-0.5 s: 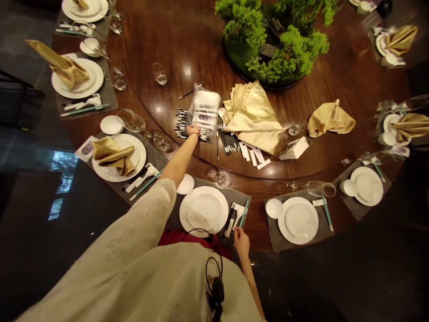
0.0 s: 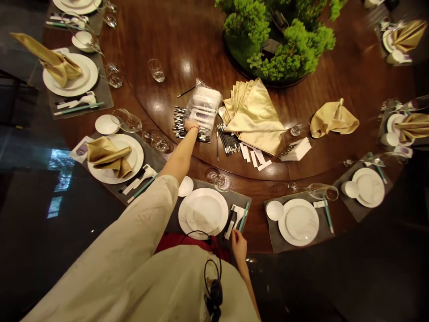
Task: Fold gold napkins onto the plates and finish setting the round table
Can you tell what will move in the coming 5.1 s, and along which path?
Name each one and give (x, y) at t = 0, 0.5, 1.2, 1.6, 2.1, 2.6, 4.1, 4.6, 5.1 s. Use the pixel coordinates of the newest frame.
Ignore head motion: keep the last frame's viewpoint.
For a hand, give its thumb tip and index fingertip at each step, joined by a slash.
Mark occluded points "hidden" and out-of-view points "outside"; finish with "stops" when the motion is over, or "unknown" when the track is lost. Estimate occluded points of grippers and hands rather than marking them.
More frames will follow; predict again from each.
white and purple wet wipe packet: hidden (203, 131) (161, 202) (167, 218) (171, 221) (167, 223) (172, 218) stops
gold satin napkin: (258, 115) (258, 115) (258, 115) (258, 115) (258, 115) (258, 115) (258, 115) (256, 105) (254, 112)
left hand: (194, 119)/(192, 118) (198, 133)/(197, 132) (158, 213)/(162, 214) (168, 227)/(169, 230) (173, 229)/(172, 234) (175, 229)/(175, 232) (170, 233)/(171, 239) (174, 241)/(174, 244) (173, 237)/(175, 241)
right hand: (233, 231)/(231, 232) (229, 230)/(227, 230) (230, 239)/(229, 236) (229, 242)/(228, 238) (228, 237)/(228, 234) (231, 225)/(231, 223) (248, 160)/(249, 160) (259, 119)/(259, 121) (258, 132)/(256, 129)

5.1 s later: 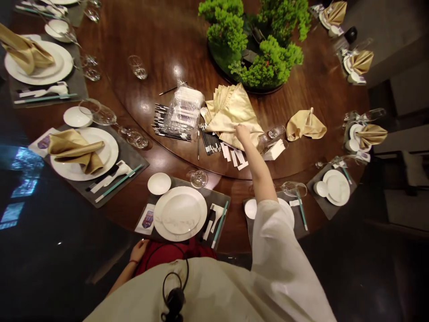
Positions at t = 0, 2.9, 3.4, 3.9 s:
gold satin napkin: (235, 115) (303, 135) stops
gold satin napkin: hidden (226, 110) (208, 196) hidden
left hand: (148, 241)/(150, 244) (151, 250)/(152, 253) (125, 241)/(126, 237) unknown
right hand: (237, 132)/(236, 129) (222, 122)/(222, 122) unknown

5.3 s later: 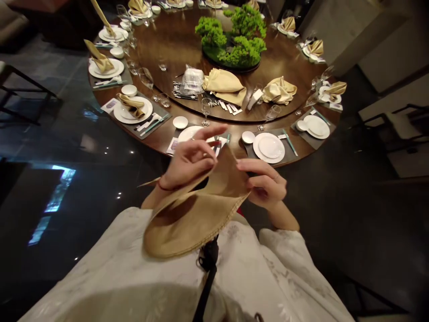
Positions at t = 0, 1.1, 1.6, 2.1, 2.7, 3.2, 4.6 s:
gold satin napkin: (198, 210) (272, 139) (256, 109) (262, 80) (242, 132) (240, 136) (240, 148)
left hand: (228, 160)/(227, 167) (255, 127)/(250, 121) (234, 87)/(232, 79) (232, 88)/(233, 84) (227, 153)/(225, 154) (227, 153)/(225, 153) unknown
right hand: (242, 189)/(246, 190) (316, 140)/(313, 144) (289, 87)/(293, 83) (297, 85)/(292, 87) (258, 153)/(255, 156) stops

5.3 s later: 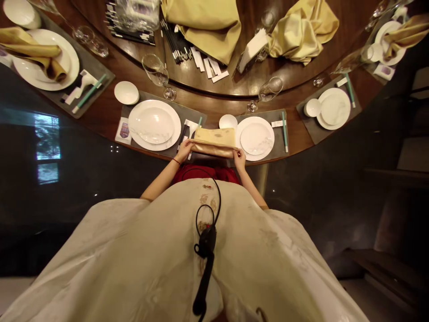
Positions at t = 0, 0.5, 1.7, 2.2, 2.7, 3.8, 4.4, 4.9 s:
gold satin napkin: (214, 141) (211, 155) (222, 143) (231, 160) (214, 152) (209, 155) (216, 159) (188, 144)
left hand: (195, 144)/(195, 142) (195, 153)/(193, 154) unknown
right hand: (234, 150)/(234, 152) (229, 159)/(230, 160) (224, 148)/(225, 145) (226, 146)/(229, 150) (224, 146)/(222, 152) (209, 161)/(205, 158) (215, 159)/(217, 157) unknown

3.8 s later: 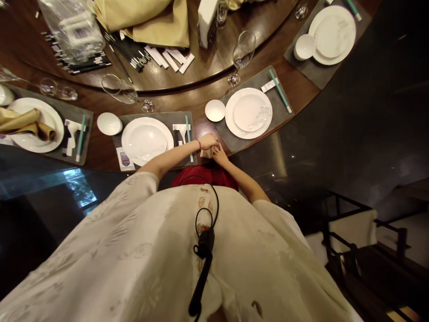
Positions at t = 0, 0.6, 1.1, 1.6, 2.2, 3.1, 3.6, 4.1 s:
gold satin napkin: (210, 150) (218, 151) (185, 148) (148, 144) stops
small clear glass tumbler: hidden hidden hidden hidden outside outside outside (162, 99)
right hand: (213, 156)/(208, 155) (217, 151)/(219, 149) unknown

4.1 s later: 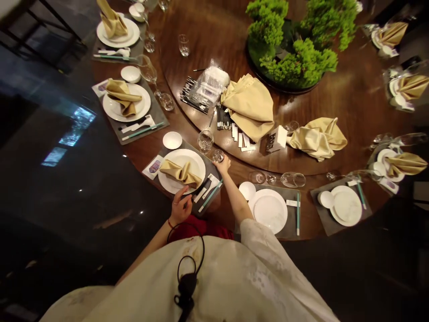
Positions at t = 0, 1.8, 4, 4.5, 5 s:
gold satin napkin: (251, 106) (251, 106) (219, 307) (193, 272) (193, 265)
small clear glass tumbler: (292, 128) (295, 131) (288, 196) stops
left hand: (190, 199)/(192, 196) (254, 192)/(249, 188) outside outside outside
right hand: (214, 162)/(222, 154) (283, 134)/(294, 129) outside outside outside

